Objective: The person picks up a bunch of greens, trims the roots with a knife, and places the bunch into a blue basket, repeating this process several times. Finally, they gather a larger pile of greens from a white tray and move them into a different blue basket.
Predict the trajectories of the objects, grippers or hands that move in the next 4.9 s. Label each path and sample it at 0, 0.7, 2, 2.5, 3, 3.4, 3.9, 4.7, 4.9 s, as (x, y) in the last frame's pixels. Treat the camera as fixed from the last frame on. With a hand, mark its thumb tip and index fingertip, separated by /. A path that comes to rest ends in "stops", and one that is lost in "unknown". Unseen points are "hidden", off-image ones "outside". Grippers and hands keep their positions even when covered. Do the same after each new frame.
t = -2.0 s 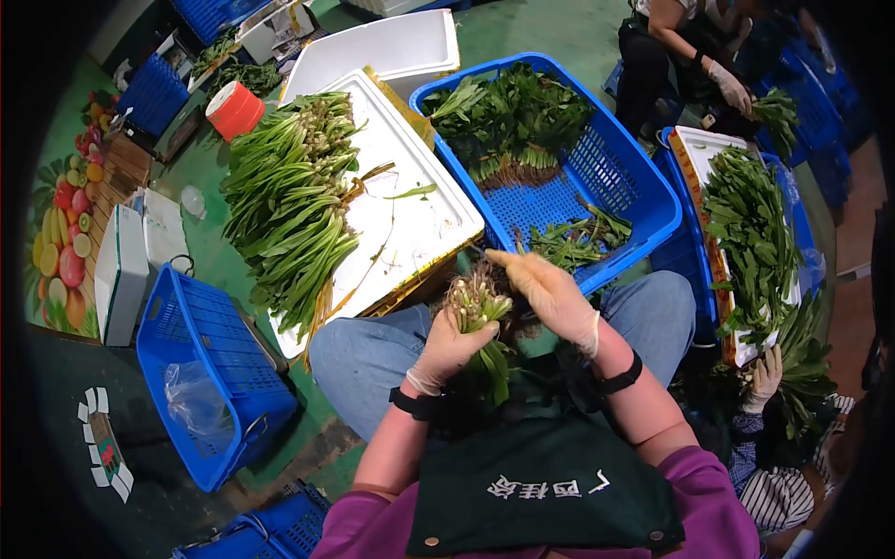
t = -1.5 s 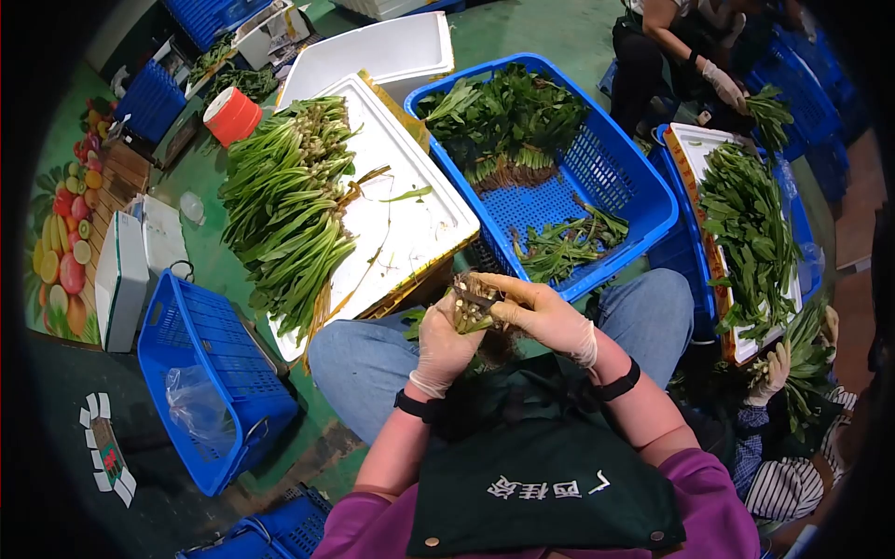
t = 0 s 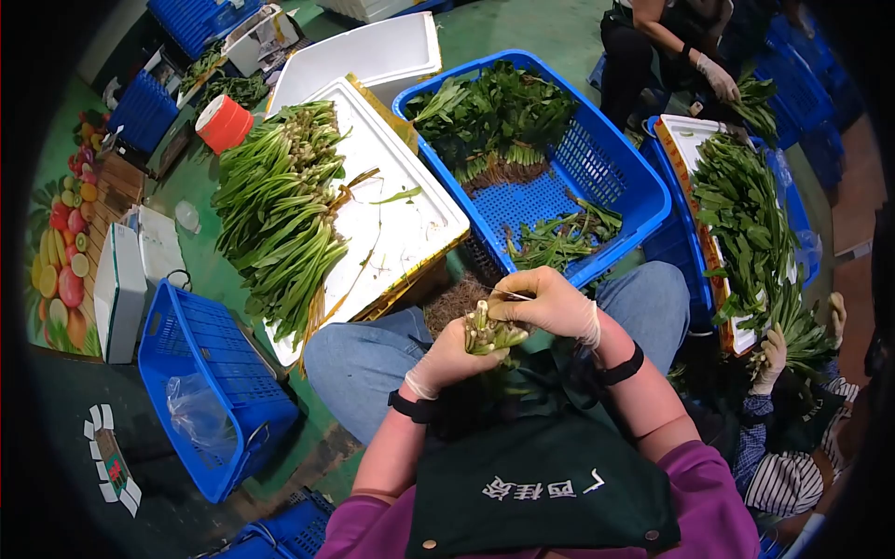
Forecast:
small bunch of leafy greens: (489, 342) (486, 344) hidden hidden hidden (572, 306) (530, 327) (336, 337) (159, 283)
small knife: (509, 295) (513, 261) hidden hidden hidden (683, 251) (643, 233) (592, 213) (581, 217)
right hand: (495, 310)/(493, 303) (506, 277)/(490, 285) unknown

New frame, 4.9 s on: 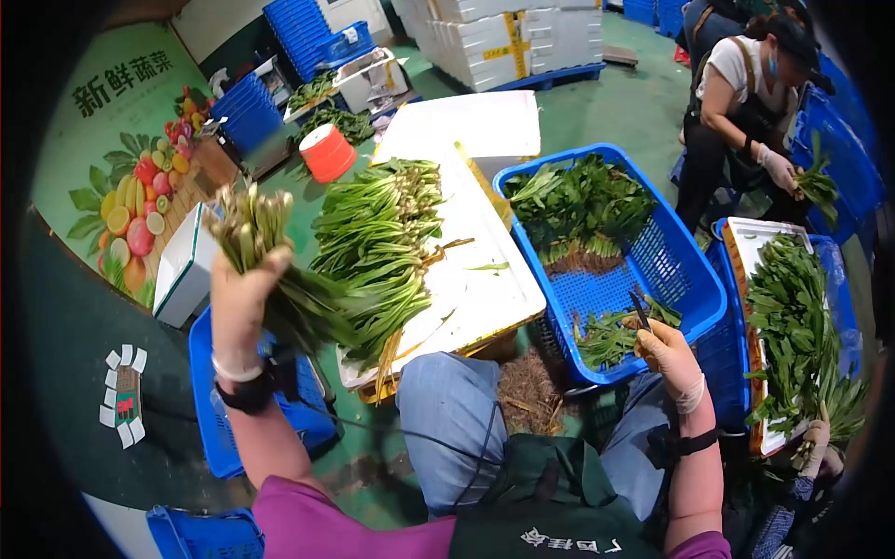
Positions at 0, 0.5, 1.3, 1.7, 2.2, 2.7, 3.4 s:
small bunch of leafy greens: (280, 279) (389, 270) hidden hidden hidden hidden hidden
small knife: (640, 312) (633, 324) (457, 264) (491, 273) (556, 290) (655, 318) (652, 217)
brown straw ties: (432, 257) (432, 257) (437, 273) (540, 308) (620, 411) (530, 379) (530, 379)
left hand: (283, 251)/(281, 222) (420, 281)/(381, 238) (380, 315)/(362, 265) (377, 318)/(364, 267) (374, 328)/(369, 306) (378, 224)/(393, 214) (405, 305)/(413, 309)
right hand: (639, 332)/(628, 325) (631, 338)/(622, 332) (463, 267)/(465, 263) (590, 323)/(588, 318) (685, 445)/(680, 435) (660, 341)/(642, 326) (649, 232)/(629, 229)

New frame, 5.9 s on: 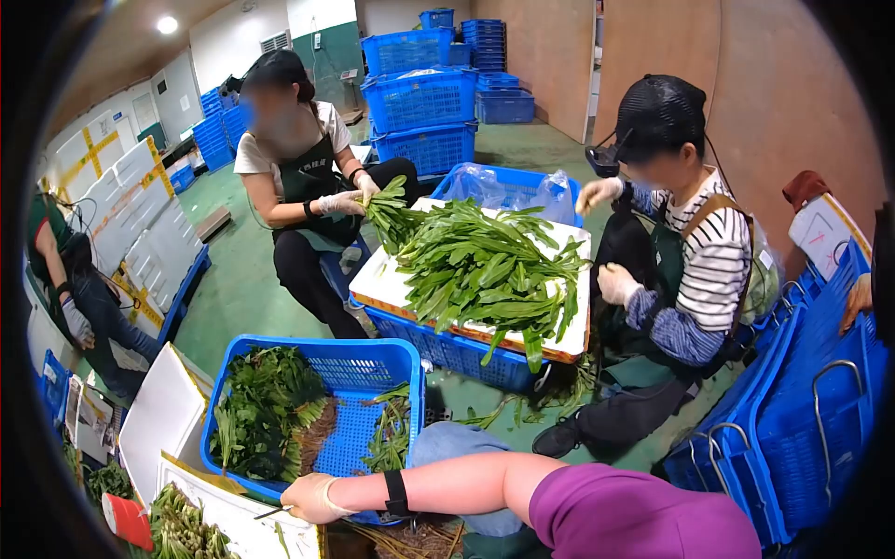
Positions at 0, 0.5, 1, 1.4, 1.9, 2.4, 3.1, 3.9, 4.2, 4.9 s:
small knife: hidden hidden hidden hidden hidden (293, 353) (279, 390) (271, 399) (274, 527) outside
single leafy stalk: hidden hidden hidden hidden (198, 447) (222, 437) (220, 447) (243, 430) (307, 555) outside

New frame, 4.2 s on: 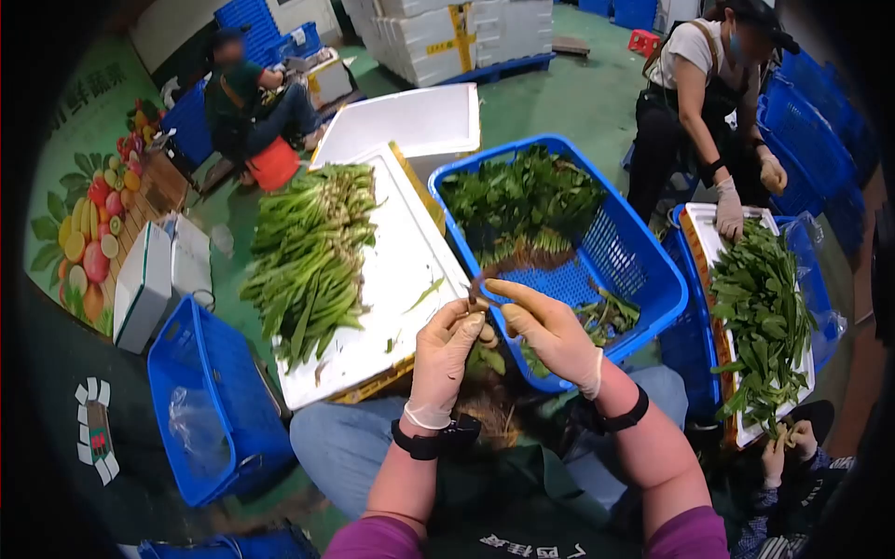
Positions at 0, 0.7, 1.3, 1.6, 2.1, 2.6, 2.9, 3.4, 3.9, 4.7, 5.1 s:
small knife: (482, 292) (458, 353) (598, 250) (652, 205) (675, 209) (511, 251) (430, 272) (413, 305) stops
large pile of trimmed greens: (310, 254) (310, 254) (310, 254) (310, 254) (310, 254) (310, 254) (310, 254) (308, 252) (320, 263) (311, 270) (313, 273)
single leafy stalk: (480, 342) (442, 393) hidden hidden hidden hidden hidden hidden hidden hidden hidden
left hand: (479, 314)/(484, 304) (446, 390)/(445, 379) (392, 301)/(382, 279) (511, 241)/(507, 237) (540, 236)/(543, 243) (397, 291)/(413, 286) (314, 316)/(347, 317) (290, 288)/(317, 277) (289, 295)/(311, 286) (280, 291)/(304, 279) (280, 296)/(298, 279)
right hand: (508, 310)/(496, 288) (475, 369)/(470, 356) (540, 345)/(537, 330) (647, 223)/(618, 223) (666, 222)/(644, 217) (537, 255)/(526, 249) (446, 296)/(441, 273) (373, 219)/(392, 204) (333, 165)/(359, 165) (311, 225)/(333, 240) (319, 236)/(327, 262)

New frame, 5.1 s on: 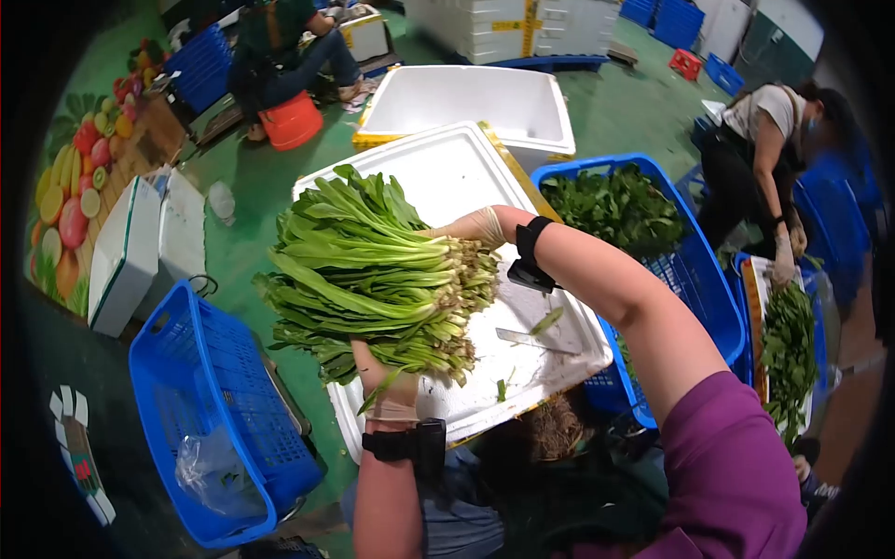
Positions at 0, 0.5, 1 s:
large pile of trimmed greens: (380, 279) (367, 240) (691, 214)
left hand: (354, 322)/(381, 299) (326, 322)/(346, 292) (705, 256)/(683, 229)
right hand: (417, 239)/(416, 274) (473, 216)/(434, 219) (804, 254)/(769, 250)

